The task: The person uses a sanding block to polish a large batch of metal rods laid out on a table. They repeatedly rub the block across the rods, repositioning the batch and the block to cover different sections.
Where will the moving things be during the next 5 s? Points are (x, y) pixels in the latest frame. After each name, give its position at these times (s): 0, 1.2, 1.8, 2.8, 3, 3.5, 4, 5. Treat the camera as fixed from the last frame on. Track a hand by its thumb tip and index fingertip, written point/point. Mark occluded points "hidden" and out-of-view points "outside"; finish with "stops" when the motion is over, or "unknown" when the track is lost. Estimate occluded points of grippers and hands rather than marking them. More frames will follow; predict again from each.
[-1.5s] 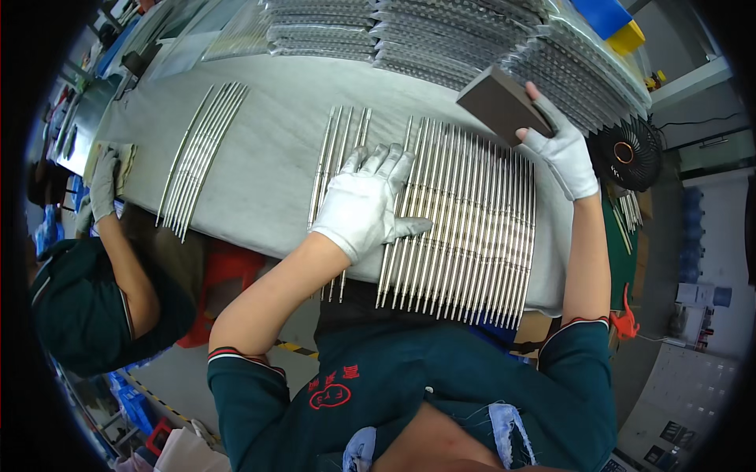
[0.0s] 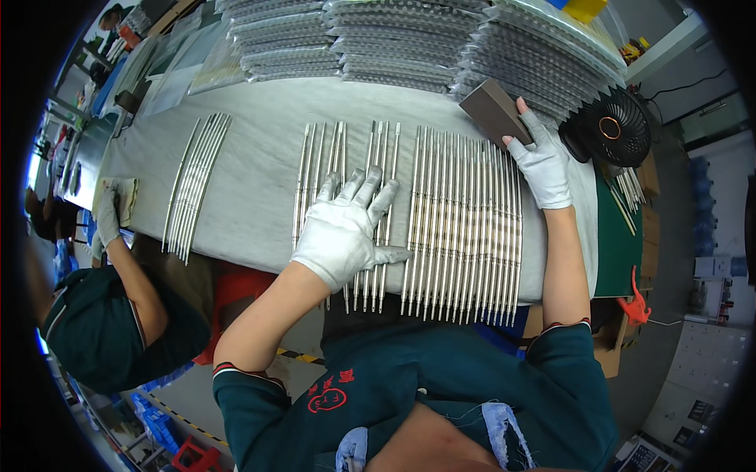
left hand: (402, 253)/(390, 178) (387, 214)/(378, 166) (400, 222)/(387, 167) (385, 221)/(373, 167) (384, 222)/(371, 169) (382, 222)/(370, 167) (371, 220)/(359, 165) (370, 218)/(357, 164)

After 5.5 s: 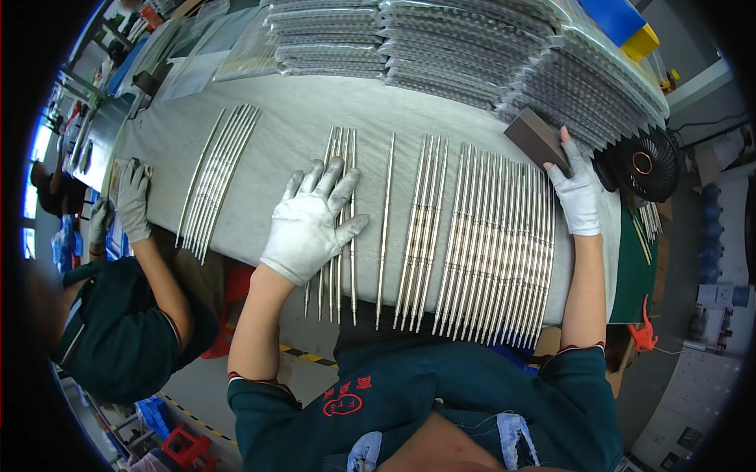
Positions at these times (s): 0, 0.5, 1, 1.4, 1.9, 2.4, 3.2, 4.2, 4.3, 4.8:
brown sanding block: (537, 140) (436, 125) (418, 129) (390, 131) (534, 129) (500, 130) (433, 130) (423, 129) (457, 120) (490, 122)
left hand: (365, 222)/(351, 171) (416, 238)/(391, 171) (417, 233)/(393, 172) (416, 231)/(393, 171) (405, 232)/(376, 167) (446, 245)/(419, 166) (452, 244)/(421, 166) unknown
right hand: (546, 165)/(562, 127) (467, 147)/(456, 98) (442, 143)/(423, 105) (423, 141)/(400, 105) (547, 156)/(563, 116) (520, 154)/(526, 112) (468, 145)/(449, 108) (470, 140)/(448, 105) (486, 131)/(473, 92) (514, 138)/(513, 98)

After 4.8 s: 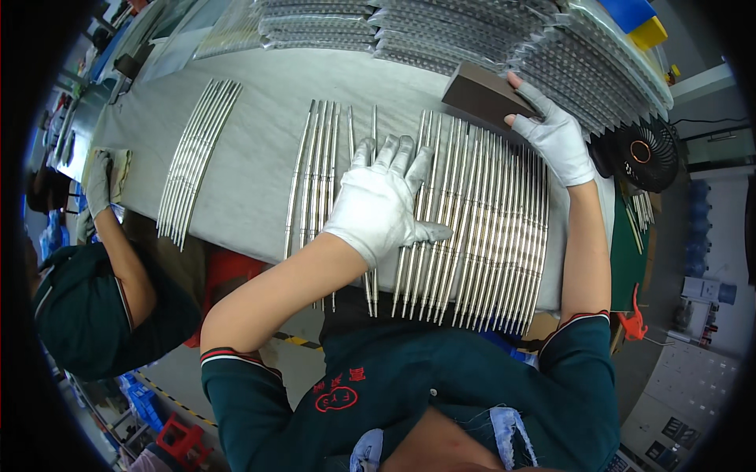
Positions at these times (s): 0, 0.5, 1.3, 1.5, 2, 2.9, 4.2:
brown sanding block: (486, 99) (419, 108) (476, 99) (423, 110) (464, 101) (609, 113) (642, 131)
left hand: (442, 229)/(412, 141) (445, 234)/(414, 145) (445, 230)/(417, 142) (446, 228)/(418, 140) (445, 230)/(418, 143) (465, 273)/(458, 179) (514, 309)/(535, 234)
right hand: (511, 117)/(511, 76) (463, 122)/(442, 84) (497, 110)/(478, 72) (464, 119)/(442, 79) (481, 113)/(462, 75) (601, 142)/(638, 129) (634, 152)/(654, 147)

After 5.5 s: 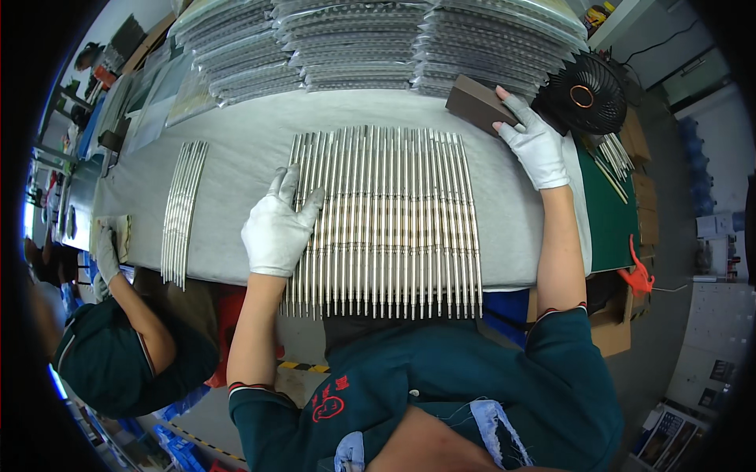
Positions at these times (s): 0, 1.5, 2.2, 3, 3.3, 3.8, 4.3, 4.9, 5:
brown sanding block: (481, 106) (465, 111) (461, 107) (426, 120) (428, 119) (456, 114) (451, 110) (477, 78) (481, 77)
left hand: (320, 193)/(291, 170) (406, 236)/(396, 173) (436, 238)/(415, 167) (436, 246)/(413, 166) (436, 245)/(413, 165) (435, 245)/(412, 167) (430, 246)/(411, 167) (430, 245)/(406, 165) (445, 253)/(427, 173)
right hand: (494, 125)/(498, 90) (483, 130)/(485, 92) (477, 127)/(481, 90) (456, 129)/(438, 98) (457, 131)/(438, 100) (477, 122)/(462, 87) (476, 124)/(464, 89) (502, 97)/(502, 60) (502, 97)/(503, 59)

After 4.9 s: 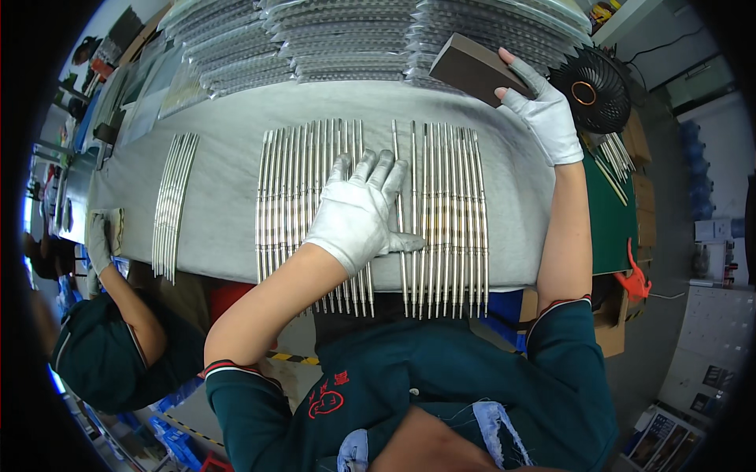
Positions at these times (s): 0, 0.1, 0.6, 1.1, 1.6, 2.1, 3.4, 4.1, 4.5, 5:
brown sanding block: (475, 71) (479, 70) (484, 70) (488, 69) (487, 69) (479, 75) (460, 93) (464, 96) (458, 99) (420, 117)
left hand: (421, 242)/(399, 159) (437, 251)/(420, 167) (455, 261)/(452, 190) (442, 261)/(438, 186) unknown
right hand: (500, 91)/(502, 52) (501, 91)/(503, 52) (505, 91)/(509, 53) (507, 90)/(511, 52) (508, 89)/(513, 51) (497, 96)/(499, 59) (478, 109)/(476, 73) (482, 108)/(479, 72) (478, 111)/(472, 76) (452, 125)/(436, 94)

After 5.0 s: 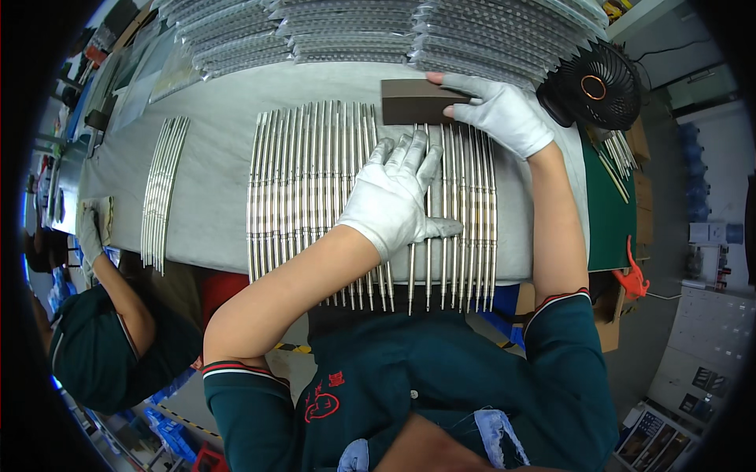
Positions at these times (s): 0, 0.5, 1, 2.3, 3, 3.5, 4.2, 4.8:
brown sanding block: (421, 101) (419, 97) (462, 88) (506, 57) (564, 64) (484, 87) (487, 87) (489, 78)
batch of metal rods: (371, 203) (369, 201) (369, 202) (369, 203) (366, 204) (353, 203) (352, 204) (362, 204)
left hand: (454, 227)/(427, 146) (457, 229)/(431, 143) (458, 230)/(431, 145) (453, 228)/(432, 146) (491, 261)/(497, 194) (437, 272)/(435, 200) (422, 319)/(425, 247) (474, 269)/(481, 191)
right hand: (454, 111)/(439, 78) (454, 106)/(437, 74) (480, 99)/(465, 63) (530, 75)/(535, 39) (577, 90)/(578, 67) (499, 108)/(506, 72) (504, 103)/(513, 71) (504, 101)/(518, 69)

